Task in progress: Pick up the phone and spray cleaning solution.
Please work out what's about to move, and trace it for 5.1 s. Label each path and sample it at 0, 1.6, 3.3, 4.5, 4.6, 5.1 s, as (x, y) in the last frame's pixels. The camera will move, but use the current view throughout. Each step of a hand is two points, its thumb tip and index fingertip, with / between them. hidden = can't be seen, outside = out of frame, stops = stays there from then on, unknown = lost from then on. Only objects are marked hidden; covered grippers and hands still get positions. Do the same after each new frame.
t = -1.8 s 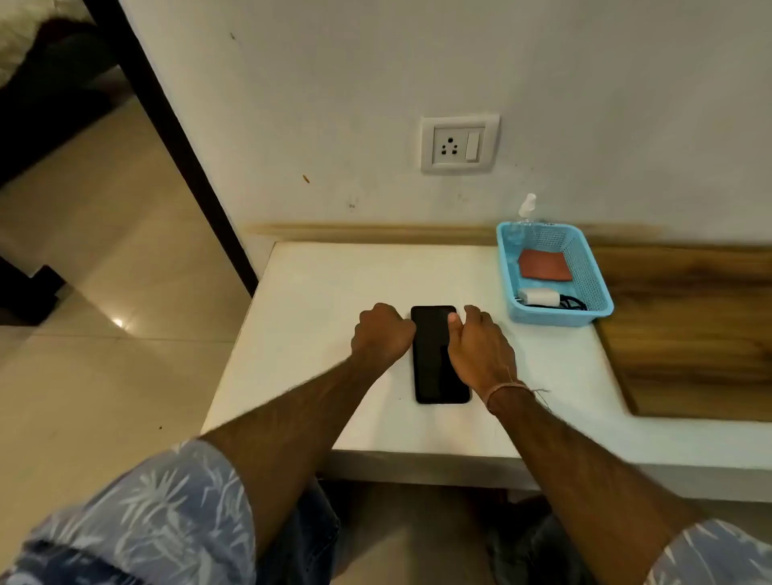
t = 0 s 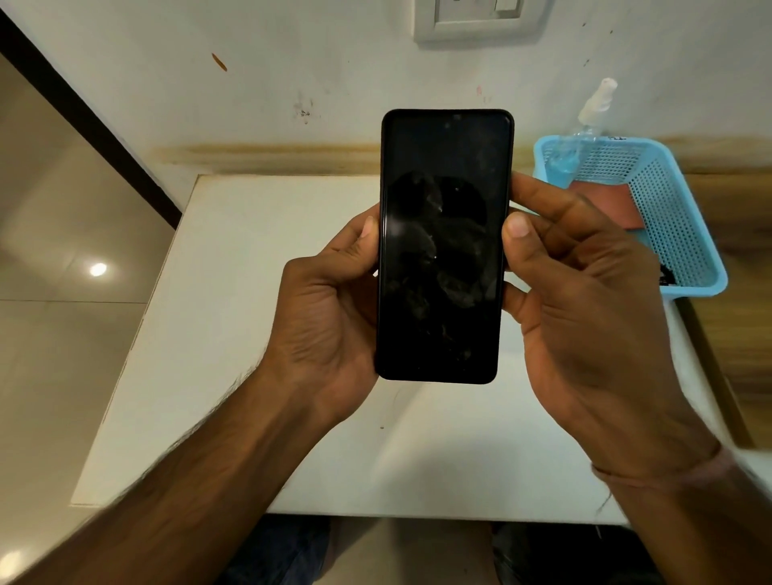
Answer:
black smartphone: (443, 246) (428, 276) (407, 275) (414, 272) (414, 270) (397, 259)
small clear spray bottle: (575, 139) (581, 145) (535, 280) (491, 248) (493, 246) (506, 301)
left hand: (383, 249)/(416, 214) (376, 234)/(430, 243) (360, 237)/(416, 253) (361, 237)/(413, 242) (361, 236)/(413, 241) (345, 227)/(396, 230)
right hand: (507, 221)/(500, 175) (566, 139)/(613, 120) (568, 238)/(435, 208) (460, 259)/(483, 176) (463, 260)/(485, 174) (473, 320)/(485, 229)

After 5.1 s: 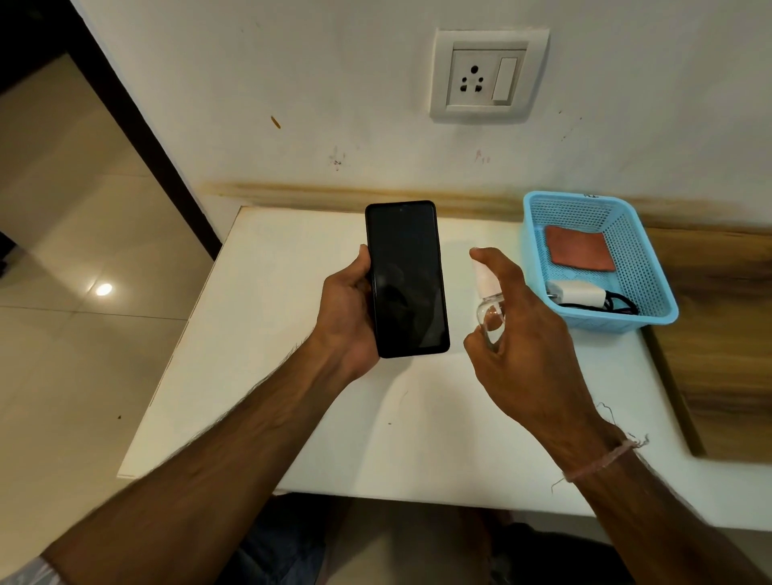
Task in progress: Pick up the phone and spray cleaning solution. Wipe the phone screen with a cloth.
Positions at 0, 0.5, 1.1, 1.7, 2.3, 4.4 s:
small clear spray bottle: (491, 310) (492, 302) (492, 264) (487, 259) stops
salmon-pink cleaning cloth: (579, 248) (579, 248) (579, 248) (579, 248) (575, 220) (425, 290)
right hand: (466, 327)/(476, 255) (463, 314)/(493, 236) (465, 268)/(491, 239) (577, 209)/(585, 206) (572, 216)/(590, 232) (450, 277)/(442, 287)

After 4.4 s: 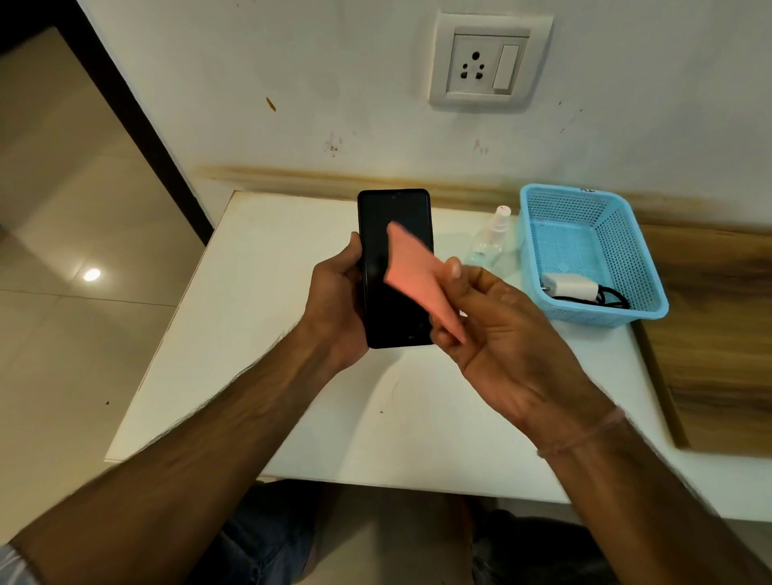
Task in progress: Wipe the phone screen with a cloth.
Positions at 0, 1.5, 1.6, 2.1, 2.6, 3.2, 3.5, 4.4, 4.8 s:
black smartphone: (397, 268) (401, 268) (401, 266) (412, 273) (402, 284) (384, 323) (393, 299) (385, 285) (390, 287)
salmon-pink cleaning cloth: (425, 279) (429, 271) (433, 264) (402, 278) (389, 309) (375, 393) (356, 280) (320, 262) (356, 226)
left hand: (357, 237)/(405, 253) (360, 240)/(404, 245) (359, 240)/(406, 247) (376, 245)/(439, 264) (363, 257)/(432, 269) (350, 283)/(419, 296) (355, 264)/(415, 275) (344, 259)/(396, 258) (351, 258)/(402, 257)
right hand: (450, 266)/(441, 277) (429, 299)/(453, 275) (438, 295)/(450, 277) (408, 311)/(393, 254) (382, 349)/(382, 291) (391, 407)/(374, 351) (360, 311)/(356, 255) (353, 281)/(343, 228) (354, 255)/(362, 208)

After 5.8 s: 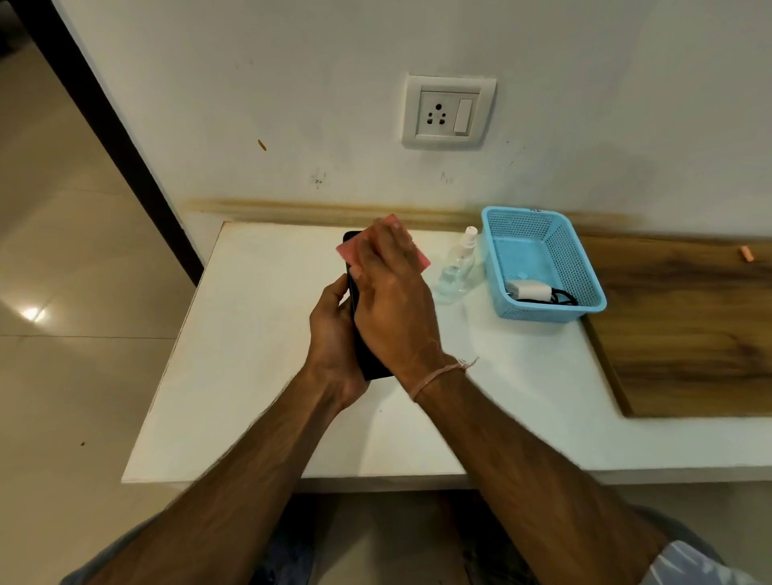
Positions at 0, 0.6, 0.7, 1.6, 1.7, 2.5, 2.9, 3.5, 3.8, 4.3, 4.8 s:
salmon-pink cleaning cloth: (384, 252) (377, 251) (392, 237) (372, 246) (369, 250) (380, 241) (362, 250) (392, 246) (396, 347) (387, 240) (389, 347)
left hand: (349, 278)/(390, 279) (356, 276)/(395, 281) (363, 277)/(399, 283) (358, 278)/(401, 285) (359, 278)/(402, 286) (353, 278)/(395, 283) (348, 275)/(389, 282) (356, 274)/(396, 278) (342, 272)/(395, 277) (349, 276)/(392, 275) (333, 276)/(393, 281)
right hand: (357, 271)/(355, 241) (373, 254)/(354, 239) (386, 231)/(373, 215) (370, 268)/(358, 255) (371, 264)/(356, 251) (368, 260)/(355, 249) (360, 268)/(349, 257) (373, 259)/(362, 240) (382, 394)/(370, 347) (357, 252)/(376, 216) (355, 396)/(374, 333)

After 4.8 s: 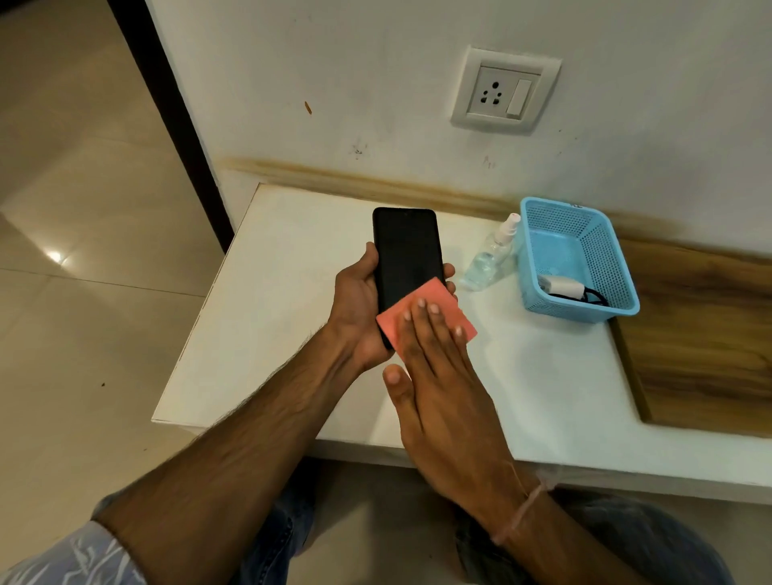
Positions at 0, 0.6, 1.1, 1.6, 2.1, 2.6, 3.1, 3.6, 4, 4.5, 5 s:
salmon-pink cleaning cloth: (426, 322) (425, 270) (411, 310) (401, 276) (403, 257) (405, 306) (421, 217) (415, 302) (400, 201) (431, 289) (403, 307)
left hand: (371, 247)/(429, 260) (383, 248)/(432, 258) (393, 247)/(444, 267) (383, 244)/(433, 254) (391, 244)/(438, 257) (382, 240)/(433, 251) (394, 245)/(438, 249) (385, 238)/(444, 254) (381, 242)/(426, 234) (374, 236)/(430, 246) (373, 241)/(432, 253)
right hand: (390, 365)/(410, 308) (403, 311)/(411, 270) (406, 335)/(402, 305) (394, 298)/(393, 269) (406, 237)/(410, 227) (401, 354)/(400, 305) (390, 250)/(401, 203) (386, 344)/(394, 292) (374, 233)/(377, 191) (407, 319)/(413, 274) (388, 357)/(386, 301)

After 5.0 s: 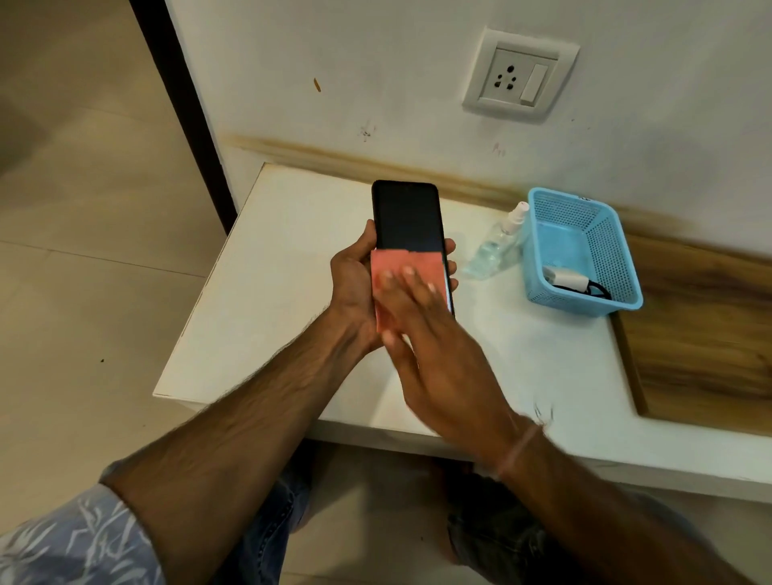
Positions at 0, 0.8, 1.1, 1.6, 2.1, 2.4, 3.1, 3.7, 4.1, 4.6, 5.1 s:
black smartphone: (411, 256) (412, 260) (416, 260) (406, 257) (410, 259) (409, 261) (420, 262) (416, 257) (421, 260) (427, 261) (430, 267)
salmon-pink cleaning cloth: (409, 291) (422, 322) (433, 273) (448, 297) (448, 307) (409, 316) (445, 310) (456, 308) (420, 323) (425, 284) (450, 255)
left hand: (380, 224)/(439, 239) (378, 225)/(437, 241) (386, 227)/(440, 244) (381, 223)/(434, 240) (383, 224)/(438, 242) (381, 227)/(437, 243) (392, 228)/(443, 249) (386, 225)/(441, 241) (389, 228)/(445, 248) (394, 229)/(451, 251) (399, 236)/(451, 246)
right hand: (392, 340)/(392, 284) (433, 362)/(400, 294) (411, 295)/(410, 241) (432, 319)/(428, 267) (436, 333)/(429, 282) (391, 351)/(387, 298) (426, 337)/(424, 287) (442, 333)/(435, 284) (402, 357)/(394, 306) (397, 314)/(401, 265) (420, 273)/(432, 226)

